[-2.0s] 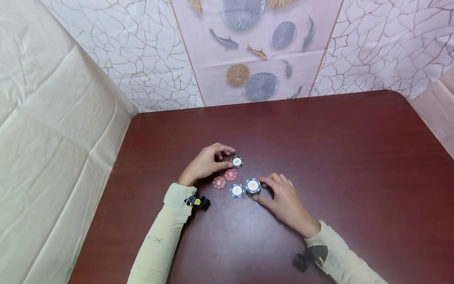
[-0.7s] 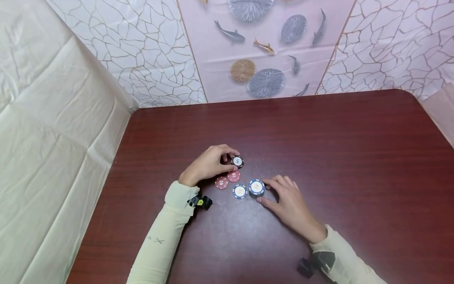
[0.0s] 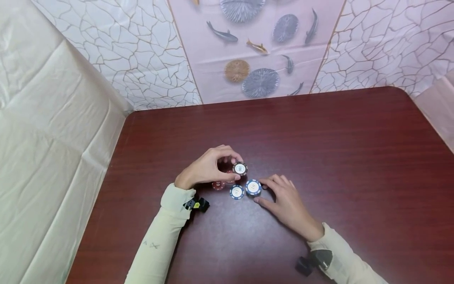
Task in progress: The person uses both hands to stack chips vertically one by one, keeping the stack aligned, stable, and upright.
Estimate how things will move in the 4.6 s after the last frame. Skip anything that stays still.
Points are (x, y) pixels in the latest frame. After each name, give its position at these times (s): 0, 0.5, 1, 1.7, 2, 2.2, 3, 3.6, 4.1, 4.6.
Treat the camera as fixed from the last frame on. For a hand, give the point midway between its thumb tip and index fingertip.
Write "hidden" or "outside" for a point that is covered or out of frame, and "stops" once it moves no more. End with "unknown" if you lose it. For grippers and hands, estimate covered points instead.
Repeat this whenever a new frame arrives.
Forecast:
black poker chip: (240, 169) (249, 183) (251, 185) stops
red poker chip: (231, 175) (231, 175) (231, 175) (231, 175) (231, 175) (231, 175) (231, 176) (230, 176) (232, 174) (247, 181)
left hand: (246, 171) (252, 184) (254, 187) (255, 187) (255, 184) (243, 177) (236, 175) (237, 178) (239, 177) (254, 183)

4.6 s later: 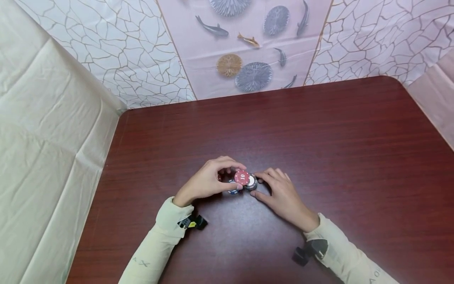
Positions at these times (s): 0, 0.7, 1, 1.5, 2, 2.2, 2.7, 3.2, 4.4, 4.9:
red poker chip: hidden hidden hidden hidden (213, 179) (213, 179) (213, 179) (212, 179) (235, 175) (247, 180)
left hand: (248, 178) (254, 181) (254, 180) (246, 183) (221, 176) (218, 178) (219, 179) (217, 178) (240, 176) (252, 179)

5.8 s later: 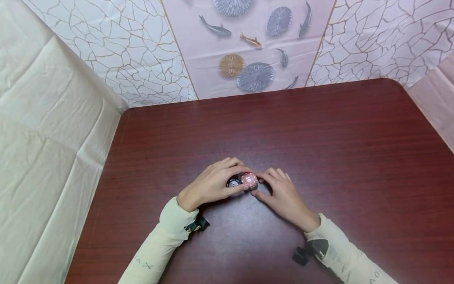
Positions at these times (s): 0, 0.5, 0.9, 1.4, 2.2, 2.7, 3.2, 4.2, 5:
blue and white poker chip: (234, 185) (234, 185) (234, 185) (233, 186) (231, 188) (232, 181) (235, 182) (247, 177) hidden
left hand: (254, 178) (247, 179) (237, 183) (238, 186) (238, 188) (239, 182) (242, 183) (251, 177) unknown

